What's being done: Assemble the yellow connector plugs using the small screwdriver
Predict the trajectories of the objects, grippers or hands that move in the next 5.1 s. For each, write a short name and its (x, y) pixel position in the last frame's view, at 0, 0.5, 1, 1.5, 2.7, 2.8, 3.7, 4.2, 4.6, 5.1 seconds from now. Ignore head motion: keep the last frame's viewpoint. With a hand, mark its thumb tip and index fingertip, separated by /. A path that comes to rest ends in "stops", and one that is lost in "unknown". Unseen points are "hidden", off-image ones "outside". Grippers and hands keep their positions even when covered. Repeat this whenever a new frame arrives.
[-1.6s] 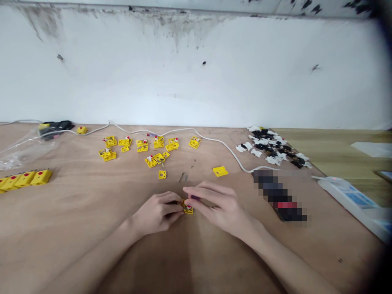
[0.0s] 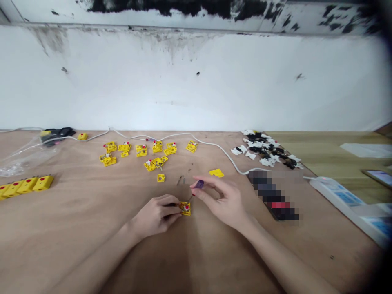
small purple-handled screwdriver: (195, 190) (204, 192) (206, 191) stops
small metal plug pin: (184, 181) (184, 181) (182, 181) (181, 181) (187, 204) (187, 204) (187, 205) (189, 207) (192, 209) (192, 207)
left hand: (180, 214)/(185, 217) (179, 217)/(186, 203) (182, 222)/(190, 207) (177, 217)/(180, 203) (178, 210)/(182, 200) (178, 217)/(183, 198) (178, 215)/(184, 212) (178, 215)/(183, 215) (178, 216)/(184, 212) (179, 217)/(185, 211)
right hand: (195, 191)/(193, 179) (194, 191)/(194, 188) (189, 183)/(184, 181) (183, 180)/(184, 184) (191, 205)/(185, 206) (190, 206)/(185, 207) (191, 208)/(186, 215) (197, 210)/(188, 217) (192, 208)/(187, 210) (193, 208)/(186, 212)

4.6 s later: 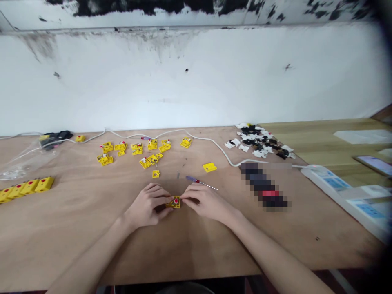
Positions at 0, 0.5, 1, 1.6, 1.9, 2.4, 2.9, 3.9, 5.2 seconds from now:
yellow plug body with red button: (175, 202) (175, 202) (176, 202) (175, 203) (174, 203) (173, 201) (173, 200) (171, 192) (170, 193)
small metal plug pin: (178, 176) (178, 176) (178, 176) (178, 176) (178, 176) hidden hidden (179, 194) (177, 193)
left hand: (171, 208)/(177, 203) (172, 208)/(178, 203) (172, 208)/(177, 203) (173, 211)/(178, 192) (172, 212)/(176, 191) (171, 208)/(170, 197) (171, 208)/(170, 197) (168, 198)/(166, 190) (168, 199)/(169, 190)
right hand: (185, 199)/(180, 201) (186, 200)/(180, 204) (187, 201)/(180, 204) (187, 189)/(180, 187) (181, 175)/(177, 173) (184, 185)/(178, 182) (189, 186)/(180, 178) (183, 196)/(176, 197) (182, 194)/(174, 195)

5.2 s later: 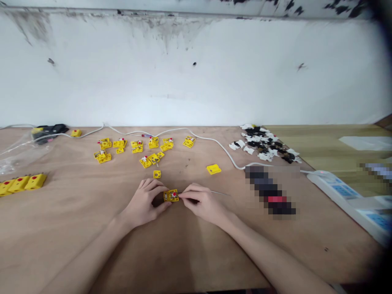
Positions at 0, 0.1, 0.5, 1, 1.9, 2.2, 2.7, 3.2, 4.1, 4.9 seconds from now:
small yellow plug cover with round hole: (157, 174) (157, 174) (157, 174) (157, 174) (157, 174) (157, 174) (157, 174) (157, 174) (157, 174) (160, 184)
left hand: (170, 203)/(171, 193) (170, 203)/(171, 192) (170, 203)/(171, 192) (170, 204)/(171, 193) (171, 204)/(171, 195) (171, 204)/(172, 195) (170, 204)/(171, 193) (170, 204)/(171, 192) (172, 206)/(173, 192) (159, 188)/(162, 184)
right hand: (184, 197)/(176, 198) (184, 197)/(176, 199) (183, 199)/(177, 200) (185, 198)/(176, 201) (185, 201)/(176, 203) (186, 203)/(175, 203) (188, 195)/(182, 196) (186, 199)/(178, 201) (194, 188)/(187, 188) (199, 180)/(194, 180)

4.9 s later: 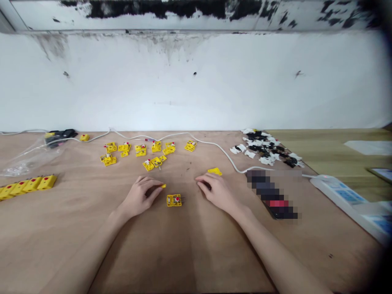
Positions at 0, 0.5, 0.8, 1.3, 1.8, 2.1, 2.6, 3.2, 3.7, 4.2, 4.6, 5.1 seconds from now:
small yellow plug cover with round hole: (162, 186) (162, 189) (161, 193) (161, 189) (167, 192) (176, 198) (179, 197) (182, 196) (178, 198) stops
left hand: (161, 189)/(164, 186) (157, 188)/(166, 181) (162, 197)/(162, 191) (158, 191)/(163, 180) (164, 198)/(169, 188) (172, 204)/(176, 195) (175, 205)/(178, 188) (179, 205)/(180, 199) (173, 197)/(178, 195) (170, 209)/(173, 194) (172, 208)/(176, 193) (174, 205)/(181, 196)
right hand: (200, 182)/(195, 182) (198, 183)/(193, 185) (198, 184)/(193, 185) (198, 184)/(193, 186) (198, 184)/(193, 185) (198, 184)/(193, 185) (184, 201)/(177, 190) (187, 196)/(178, 196) (181, 202)/(176, 195) (176, 204)/(177, 199) (177, 203)/(174, 196) (177, 204)/(174, 196)

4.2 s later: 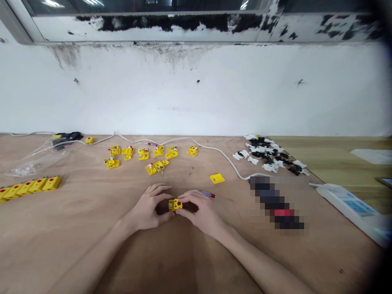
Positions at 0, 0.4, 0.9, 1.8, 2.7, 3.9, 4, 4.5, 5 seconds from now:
small purple-handled screwdriver: (214, 196) (214, 196) (214, 196) (210, 176) (200, 176) (191, 188) (191, 187) stops
left hand: (172, 214)/(176, 199) (174, 214)/(179, 198) (176, 210)/(183, 201) (177, 213)/(180, 194) (179, 215)/(182, 205) (173, 198)/(173, 201) (173, 198)/(173, 200) stops
right hand: (178, 209)/(179, 204) (179, 209)/(176, 201) (179, 209)/(176, 201) (207, 178)/(205, 175) (205, 175)/(210, 173) (201, 183)/(204, 181) (202, 183)/(205, 180) stops

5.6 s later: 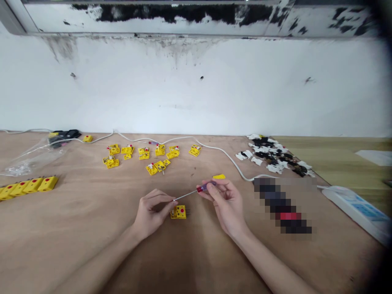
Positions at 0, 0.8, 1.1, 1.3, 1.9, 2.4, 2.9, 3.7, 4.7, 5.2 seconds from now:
small purple-handled screwdriver: (197, 190) (196, 195) (194, 196) (195, 195) (195, 195) (196, 197) (193, 198) (179, 193) (186, 198) (179, 200)
left hand: (176, 203)/(177, 202) (183, 219)/(185, 208) stops
right hand: (209, 185)/(213, 183) (201, 192)/(204, 185) (198, 195)/(197, 188) (202, 191)/(202, 184) (201, 194)/(201, 188) (202, 196)/(201, 189) (199, 195)/(196, 189) (182, 191)/(171, 186) (190, 200)/(182, 191) (180, 202)/(172, 193)

